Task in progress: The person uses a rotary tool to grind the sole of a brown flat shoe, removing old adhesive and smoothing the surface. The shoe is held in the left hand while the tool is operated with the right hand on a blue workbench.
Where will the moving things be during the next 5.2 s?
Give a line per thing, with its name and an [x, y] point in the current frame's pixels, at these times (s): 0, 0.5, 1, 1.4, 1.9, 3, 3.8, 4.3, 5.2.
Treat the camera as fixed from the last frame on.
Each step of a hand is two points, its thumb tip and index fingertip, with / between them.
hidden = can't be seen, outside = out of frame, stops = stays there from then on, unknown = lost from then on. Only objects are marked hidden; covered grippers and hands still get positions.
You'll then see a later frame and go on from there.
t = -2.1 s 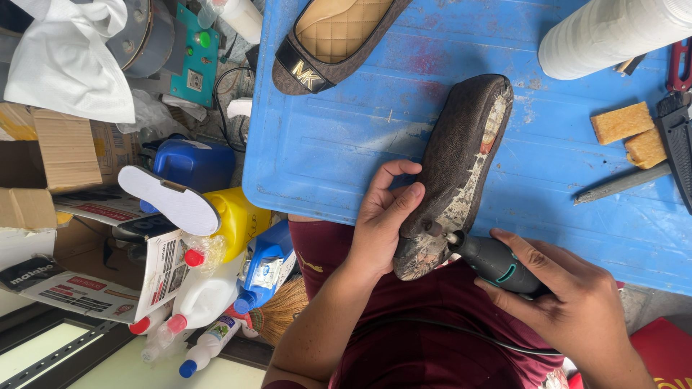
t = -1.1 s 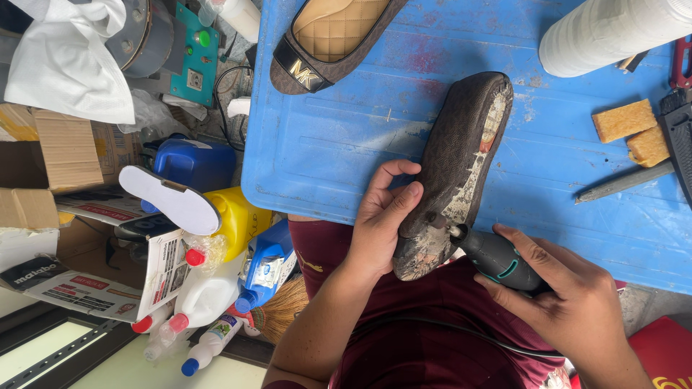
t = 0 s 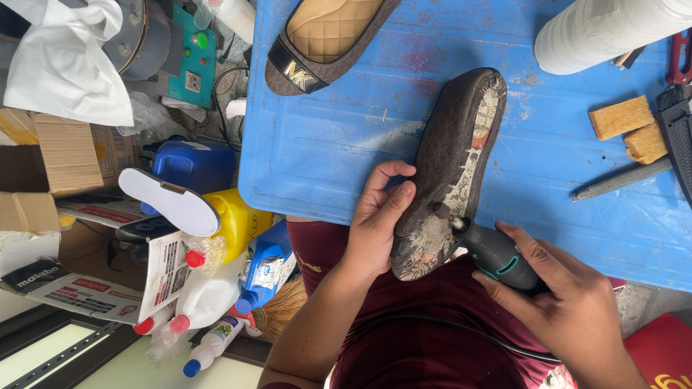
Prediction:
brown flat shoe with stripped sole: [449, 173] [450, 173] [451, 173] [451, 173] [451, 173] [451, 173] [453, 172] [451, 169] [472, 139]
black and teal rotary tool: [501, 256] [512, 253] [515, 247] [503, 252] [501, 251] [500, 255] [496, 264] [505, 266] [516, 235]
left hand: [407, 186]/[412, 170] [408, 186]/[413, 170] [408, 186]/[413, 170] [408, 186]/[413, 170] [409, 188]/[412, 171] [407, 187]/[411, 170] [410, 186]/[414, 170] [411, 183]/[415, 168] [433, 156]/[439, 143]
right hand: [480, 282]/[505, 221] [493, 276]/[521, 218] [493, 269]/[527, 212] [485, 276]/[513, 218] [481, 278]/[509, 218] [482, 276]/[507, 218] [481, 282]/[498, 226] [499, 294]/[506, 230] [512, 256]/[517, 198]

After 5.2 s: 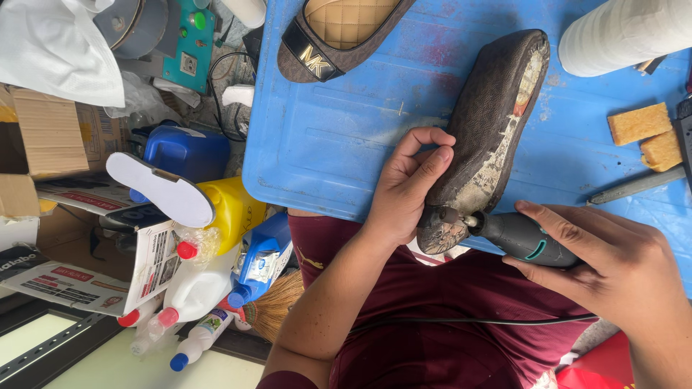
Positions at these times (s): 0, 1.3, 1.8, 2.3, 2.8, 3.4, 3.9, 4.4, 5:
black and teal rotary tool: [523, 238] [513, 248] [519, 242] [526, 240] [522, 243] [518, 246] [523, 240] stops
right hand: [517, 259]/[526, 201] [513, 272]/[514, 212] [514, 267]/[523, 207] [520, 261]/[532, 204] [517, 265]/[525, 207] [516, 269]/[521, 212] [515, 261]/[528, 206] [514, 266]/[524, 208] [517, 259]/[529, 204]

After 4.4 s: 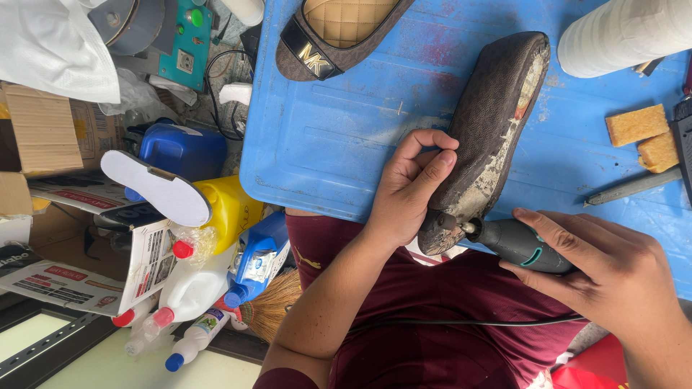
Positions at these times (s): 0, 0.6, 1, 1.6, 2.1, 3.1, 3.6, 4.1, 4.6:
brown flat shoe with stripped sole: [484, 142] [484, 142] [483, 142] [485, 140] [485, 140] [483, 140] [476, 144] [469, 173] [414, 315]
black and teal rotary tool: [520, 244] [523, 240] [527, 238] [524, 238] [525, 238] [547, 246] [610, 244] [611, 258] [555, 331]
left hand: [448, 158]/[453, 144] [449, 158]/[453, 144] [446, 160]/[452, 147] [449, 156]/[454, 147] [450, 155]/[454, 147] [438, 159]/[448, 150] [440, 235]/[428, 170] [455, 270]/[399, 197] outside/[346, 295]
right hand: [514, 267]/[524, 209] [517, 260]/[530, 205] [518, 257]/[533, 204] [518, 260]/[531, 206] [517, 258]/[532, 204] [533, 270]/[550, 207] [593, 270]/[600, 210] [588, 289]/[609, 227] [537, 368]/[551, 291]

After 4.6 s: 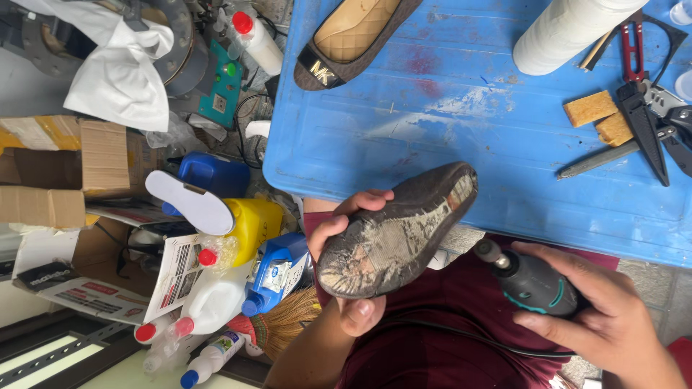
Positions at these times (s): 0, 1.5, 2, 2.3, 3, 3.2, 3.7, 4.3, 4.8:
brown flat shoe with stripped sole: [394, 231] [410, 258] [378, 223] [434, 128] [448, 126] [452, 128] [456, 130] stops
black and teal rotary tool: [532, 284] [483, 262] [578, 276] [526, 246] [494, 234] [489, 231] [493, 229] stops
left hand: [367, 305]/[341, 218] [375, 225]/[420, 199] [358, 258]/[344, 177] [432, 192]/[399, 154] [397, 172]/[406, 148] [402, 171]/[413, 153] [409, 171]/[421, 159] stops
right hand: [519, 321]/[527, 248] [474, 290]/[483, 230] [561, 311]/[577, 238] [510, 275]/[530, 218] [479, 262]/[494, 203] [478, 261]/[490, 202] [481, 255]/[493, 197] stops

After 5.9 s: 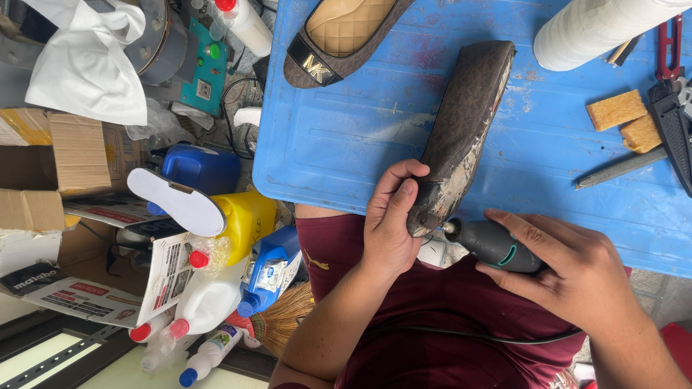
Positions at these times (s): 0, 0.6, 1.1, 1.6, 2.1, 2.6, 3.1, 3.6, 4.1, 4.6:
right hand: [485, 272]/[494, 214] [486, 269]/[496, 211] [483, 270]/[490, 212] [486, 265]/[500, 208] [491, 271]/[496, 214] [494, 262]/[499, 206] [488, 265]/[491, 209] [491, 260]/[495, 203] stops

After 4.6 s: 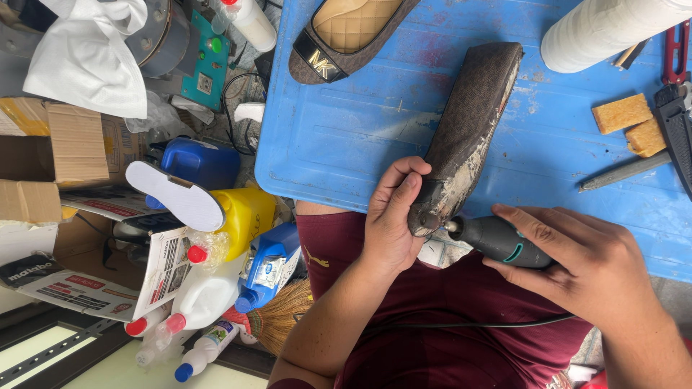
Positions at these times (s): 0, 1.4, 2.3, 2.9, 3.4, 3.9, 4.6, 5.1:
black and teal rotary tool: [502, 241] [507, 232] [510, 229] stops
left hand: [412, 175]/[424, 169] [409, 149]/[430, 143] [405, 148]/[427, 144] [402, 151]/[425, 145] [402, 150]/[424, 146] [406, 153]/[428, 149] [397, 153]/[419, 149] [393, 155]/[415, 150]
right hand: [497, 265]/[502, 208] [501, 259]/[505, 194] [505, 252]/[509, 190] [502, 242]/[517, 183] [507, 248]/[516, 187] [501, 251]/[510, 189] [501, 245]/[516, 188] [500, 245]/[513, 186]

